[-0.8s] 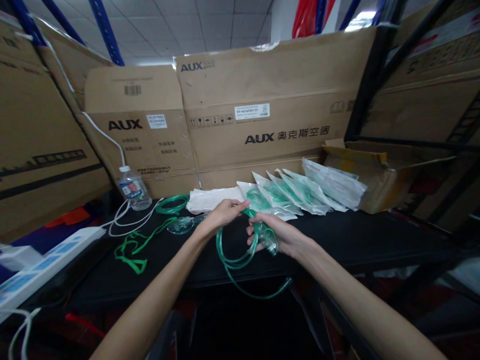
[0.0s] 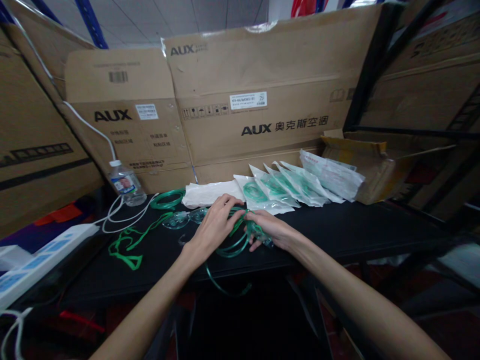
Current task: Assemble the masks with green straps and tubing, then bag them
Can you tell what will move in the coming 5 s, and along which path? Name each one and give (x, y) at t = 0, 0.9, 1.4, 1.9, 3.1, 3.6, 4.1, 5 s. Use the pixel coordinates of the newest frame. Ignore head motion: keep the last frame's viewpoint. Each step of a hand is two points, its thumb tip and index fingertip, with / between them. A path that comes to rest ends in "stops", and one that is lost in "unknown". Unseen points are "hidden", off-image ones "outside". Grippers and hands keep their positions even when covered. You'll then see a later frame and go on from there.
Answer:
oxygen mask with coiled green tubing: (244, 234) (241, 231) (244, 225) (241, 229) (264, 255) (284, 270) (285, 273) (292, 284)
white and clear pouch: (211, 192) (211, 192) (211, 192) (211, 192) (207, 203) (210, 207) (212, 205) (228, 208)
left hand: (243, 212)/(244, 208) (215, 282)/(222, 286) (243, 226)/(245, 218) (234, 214)/(236, 220) (215, 236)/(214, 227) (198, 244)/(203, 235) (170, 192)/(176, 198) (240, 233)/(245, 234)
right hand: (241, 215)/(241, 219) (247, 215)/(243, 220) (249, 203)/(242, 219) (244, 210)/(246, 217) (271, 235)/(273, 243) (288, 248)/(292, 256) (286, 250)/(289, 256) (293, 258)/(297, 266)

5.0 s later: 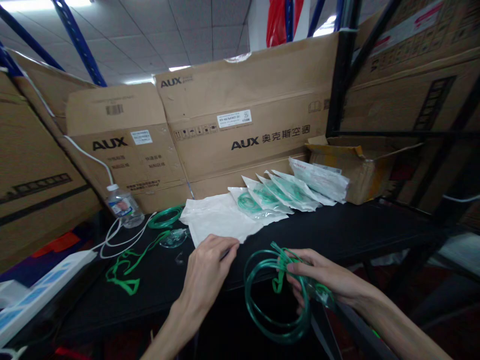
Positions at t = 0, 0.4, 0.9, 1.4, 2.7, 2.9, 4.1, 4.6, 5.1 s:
oxygen mask with coiled green tubing: (287, 293) (304, 297) (278, 306) (277, 286) (269, 283) (266, 279) (262, 285) (264, 287) (263, 293)
white and clear pouch: (221, 222) (232, 239) (230, 238) (229, 241) (230, 242) (229, 234) (221, 243) (212, 248) (215, 249)
left hand: (235, 246)/(240, 246) (242, 267)/(244, 276) (237, 263)/(241, 265) (244, 267)/(249, 266) (256, 267)/(262, 265) (257, 270)/(265, 271) (246, 248)/(249, 251) (251, 252)/(253, 251) (255, 248)/(256, 248)
right hand: (285, 266)/(290, 274) (304, 268)/(314, 282) (279, 280)/(276, 285) (285, 262)/(287, 272) (268, 261)/(260, 260) (265, 258)/(258, 260) (261, 262)/(249, 260) (260, 265)/(251, 269) (255, 269)/(251, 284)

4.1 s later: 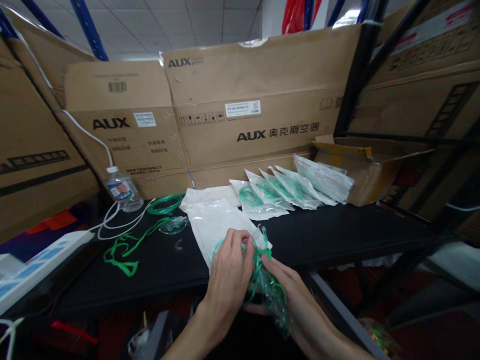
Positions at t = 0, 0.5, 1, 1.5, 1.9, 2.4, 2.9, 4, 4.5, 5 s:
oxygen mask with coiled green tubing: (263, 276) (264, 278) (264, 283) (266, 280) (256, 256) (247, 252) (242, 239) (236, 249) (226, 243) (236, 225)
white and clear pouch: (223, 233) (213, 237) (217, 238) (226, 235) (228, 233) (230, 233) (236, 227) (222, 239) (222, 242) (245, 239)
left hand: (248, 239)/(251, 242) (252, 244)/(254, 243) (256, 240)/(258, 240) (263, 250)/(267, 250) (264, 250)/(268, 251) (262, 248)/(266, 251) (275, 262)/(278, 266) (236, 269)/(243, 270) (253, 263)/(261, 260) (258, 288)/(253, 273)
right hand: (263, 254)/(250, 251) (262, 257)/(251, 260) (258, 260)/(252, 274) (258, 257)/(256, 288) (270, 250)/(263, 257) (258, 263)/(251, 241) (261, 261)/(256, 254) (258, 264)/(252, 247) (256, 266)/(247, 248) (253, 250)/(249, 229)

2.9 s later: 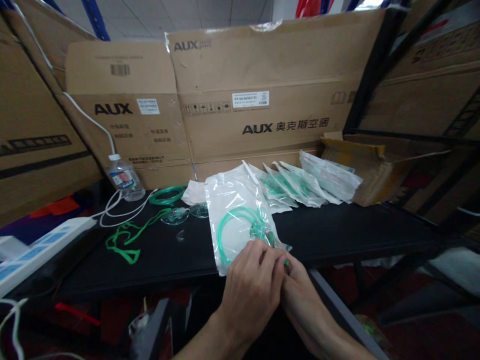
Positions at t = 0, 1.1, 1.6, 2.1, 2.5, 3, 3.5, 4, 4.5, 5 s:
oxygen mask with coiled green tubing: (246, 233) (239, 242) (229, 235) (240, 218) (233, 225) (226, 228) (188, 195) (228, 184) (254, 184) (252, 192)
white and clear pouch: (240, 220) (225, 233) (225, 235) (250, 234) (241, 245) (233, 244) (192, 206) (234, 192) (254, 187) (251, 195)
white pouch with green mask kit: (275, 196) (275, 196) (275, 196) (275, 196) (275, 196) (275, 196) (261, 193) (265, 184) (283, 193) (281, 196)
left hand: (279, 257)/(282, 261) (239, 263)/(246, 264) (256, 257)/(264, 255) (262, 282)/(257, 267) (219, 231)/(229, 232) (224, 238)/(222, 231) (186, 201)/(186, 196) (228, 183)/(229, 185) (260, 177)/(255, 176) (259, 179)/(254, 176)
right hand: (265, 256)/(259, 248) (261, 259)/(255, 242) (260, 260)/(249, 242) (257, 244)/(253, 223) (253, 253)/(250, 233) (238, 263)/(239, 256) (253, 219)/(259, 206) (275, 194)/(277, 195) (271, 206)/(274, 207) (266, 213)/(275, 216)

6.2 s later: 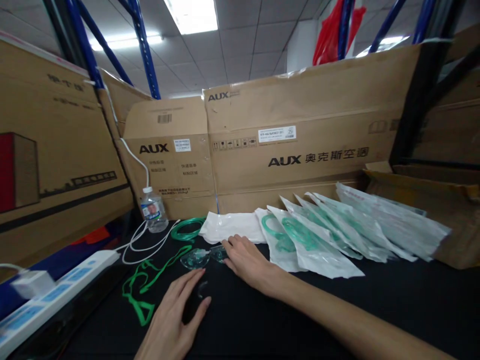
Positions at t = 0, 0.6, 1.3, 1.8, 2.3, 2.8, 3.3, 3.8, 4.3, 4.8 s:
clear green mask shell: (219, 254) (267, 321) (271, 317) (274, 320) (272, 323) (270, 320) (272, 321) (264, 318) (234, 279) (251, 290)
small metal nose clip: (203, 289) (206, 275) (252, 290) (265, 303) (262, 303) (261, 303) (262, 303) (257, 295) (236, 263) (252, 277)
left hand: (204, 291)/(205, 268) (211, 285)/(210, 273) (256, 313)/(255, 289) (267, 330)/(266, 300) (263, 331)/(266, 300) (261, 331)/(261, 300) (259, 326)/(260, 306) (249, 315)/(251, 300) (225, 266)/(224, 255) (239, 275)/(234, 267)
right hand: (227, 257)/(225, 246) (269, 339)/(260, 302) (279, 338)/(265, 306) (278, 340)/(264, 313) (274, 343)/(261, 309) (275, 339)/(265, 317) (274, 343)/(266, 312) (265, 305)/(253, 297) (235, 278)/(231, 261) (244, 313)/(249, 280)

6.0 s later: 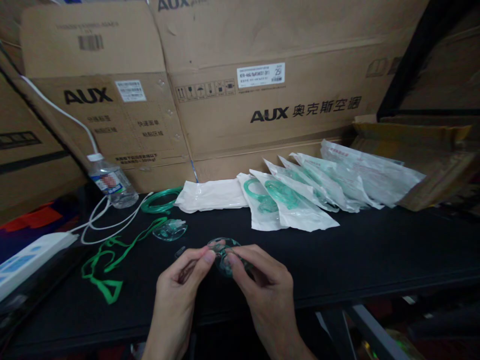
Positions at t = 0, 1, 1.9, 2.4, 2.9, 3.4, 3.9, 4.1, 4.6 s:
clear green mask shell: (223, 256) (225, 260) (234, 276) (232, 263) (230, 267) (235, 268) (232, 272) (233, 272) (267, 254)
small metal nose clip: (221, 254) (222, 257) (224, 269) (219, 258) (216, 262) (222, 267) (222, 272) (223, 273) (259, 252)
green elastic strap: (128, 247) (128, 247) (128, 247) (128, 247) (128, 247) (128, 247) (140, 234) (130, 218) (182, 243)
left hand: (214, 254)/(215, 251) (216, 257)/(215, 260) (218, 270)/(220, 286) (218, 257)/(228, 255) (223, 259)/(230, 261) (217, 261)/(226, 274) (142, 236)/(138, 240) (130, 221)/(127, 225) (192, 237)/(185, 230)
right hand: (229, 258)/(219, 252) (228, 266)/(219, 256) (237, 254)/(224, 268) (230, 293)/(232, 244) (231, 288)/(226, 251) (234, 284)/(230, 254) (232, 285)/(229, 255) (233, 285)/(229, 255) (264, 264)/(261, 239)

